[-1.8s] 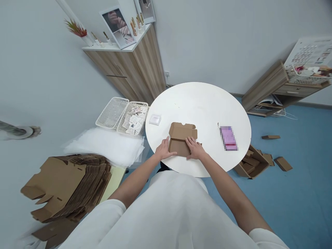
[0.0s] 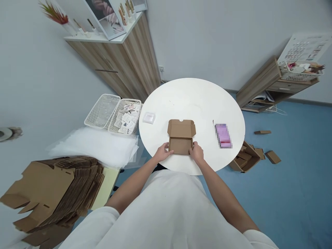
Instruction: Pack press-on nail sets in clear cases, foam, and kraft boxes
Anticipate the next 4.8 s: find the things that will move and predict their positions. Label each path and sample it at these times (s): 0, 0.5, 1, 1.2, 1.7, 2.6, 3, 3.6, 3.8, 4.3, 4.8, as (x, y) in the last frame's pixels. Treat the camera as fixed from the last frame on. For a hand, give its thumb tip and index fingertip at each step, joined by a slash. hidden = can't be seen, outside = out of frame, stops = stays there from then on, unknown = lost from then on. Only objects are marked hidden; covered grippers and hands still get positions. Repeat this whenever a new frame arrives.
brown kraft mailer box: (181, 139) (185, 134) (186, 131) (186, 131) (186, 131) (186, 131) (186, 131) (184, 134) (179, 135) (178, 136) (176, 135)
white foam-wrapped nail case: (149, 118) (149, 118) (149, 118) (149, 118) (150, 120) (183, 137) (183, 142) (180, 143) stops
left hand: (173, 151)/(168, 142) (173, 142)/(173, 141) (170, 141)/(173, 143) (156, 134)/(158, 135) (146, 121)/(145, 118) (176, 139)/(176, 133) (181, 147)/(182, 140) (173, 144)/(173, 138) (168, 145)/(169, 139) (159, 121)/(164, 126) (157, 123)/(166, 129)
right hand: (191, 149)/(192, 145) (194, 144)/(194, 141) (198, 144)/(201, 139) (193, 136)/(194, 133) (152, 119)/(153, 118) (186, 138)/(186, 135) (190, 146)/(188, 140) (190, 148)/(191, 142) (183, 150)/(186, 143) (196, 130)/(192, 131) (196, 131)/(188, 130)

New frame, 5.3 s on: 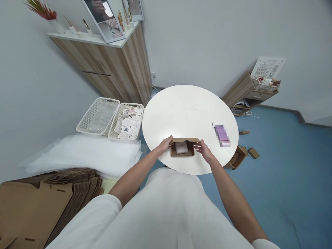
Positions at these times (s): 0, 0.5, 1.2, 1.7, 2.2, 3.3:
left hand: (172, 137)/(175, 140) (174, 146)/(172, 140) (176, 154)/(176, 145) (175, 142)/(175, 138) (177, 141)/(176, 134) (174, 143)/(174, 138)
right hand: (202, 140)/(194, 142) (193, 151)/(195, 145) (193, 156)/(194, 147) (199, 143)/(196, 140) (197, 143)/(195, 140) (196, 148)/(196, 142)

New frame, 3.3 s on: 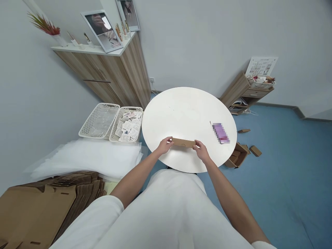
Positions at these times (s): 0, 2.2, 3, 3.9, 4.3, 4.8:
brown kraft mailer box: (183, 143) (266, 153) hidden hidden hidden hidden
right hand: (194, 146)/(194, 141) (275, 165)/(277, 163) (220, 148)/(216, 145) (147, 139)/(145, 138) (132, 137)/(131, 134) (129, 140)/(131, 136)

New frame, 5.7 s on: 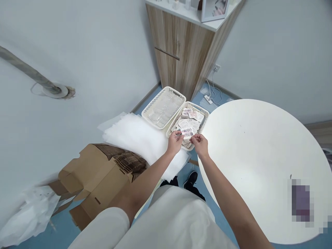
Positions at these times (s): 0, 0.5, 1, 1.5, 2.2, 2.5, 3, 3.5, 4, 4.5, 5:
card of purple press-on nails: (187, 133) (219, 165) (262, 208) (274, 205) (267, 206) (267, 204) (264, 205) (260, 202) (231, 177) (208, 158) (210, 154)
left hand: (183, 136)/(181, 133) (216, 168)/(212, 165) (259, 207)/(250, 194) (269, 215)/(257, 201) (265, 207)/(261, 197) (261, 208)/(256, 187) (254, 210)/(257, 192) (250, 207)/(251, 189) (223, 181)/(224, 170) (202, 162)/(204, 154) (204, 161)/(204, 151)
right hand: (192, 137)/(193, 138) (227, 174)/(228, 167) (280, 211)/(270, 196) (289, 210)/(280, 201) (280, 210)/(271, 196) (278, 207)/(269, 195) (278, 211)/(269, 199) (265, 218)/(267, 199) (235, 187)/(236, 173) (212, 165)/(213, 155) (212, 162)/(216, 156)

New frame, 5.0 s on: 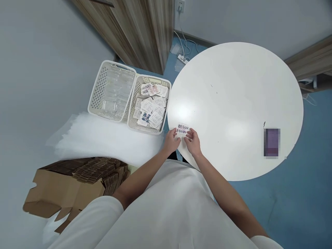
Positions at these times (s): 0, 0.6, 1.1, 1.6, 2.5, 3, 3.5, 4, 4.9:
clear hinged plastic case: hidden hidden hidden hidden hidden (112, 104) (138, 123) (211, 166) (245, 177)
left hand: (179, 138)/(177, 128) (179, 135)/(176, 125) (178, 154)/(175, 147) (143, 148)/(138, 141) (119, 112)/(120, 105) (104, 104)/(102, 98) (132, 130)/(132, 119) (210, 168)/(208, 149) (242, 177)/(237, 166)
right hand: (185, 138)/(190, 129) (187, 135)/(191, 126) (198, 151)/(196, 144) (169, 141)/(168, 135) (121, 112)/(123, 111) (115, 106)/(117, 101) (144, 129)/(151, 121) (225, 172)/(223, 159) (255, 189)/(255, 178)

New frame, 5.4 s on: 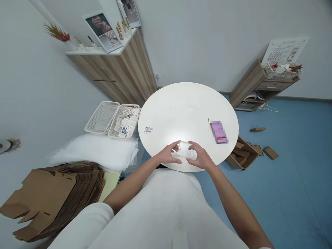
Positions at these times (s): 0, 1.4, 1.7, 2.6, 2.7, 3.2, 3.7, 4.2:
clear hinged plastic case: (184, 149) (188, 148) (190, 142) (184, 146) (184, 145) (183, 141) (184, 138) (184, 138)
left hand: (182, 161)/(182, 141) (181, 154)/(182, 144) (182, 157)/(182, 147) (179, 156)/(179, 150) (179, 156)/(178, 150) (178, 152)/(177, 146) (168, 151)/(168, 144) (145, 136)/(144, 128)
right hand: (189, 160)/(188, 150) (191, 153)/(190, 146) (195, 137)/(191, 140) (186, 158)/(189, 150) (186, 159)/(188, 150) (186, 153)/(189, 146) (187, 151)/(189, 146) (158, 140)/(158, 134)

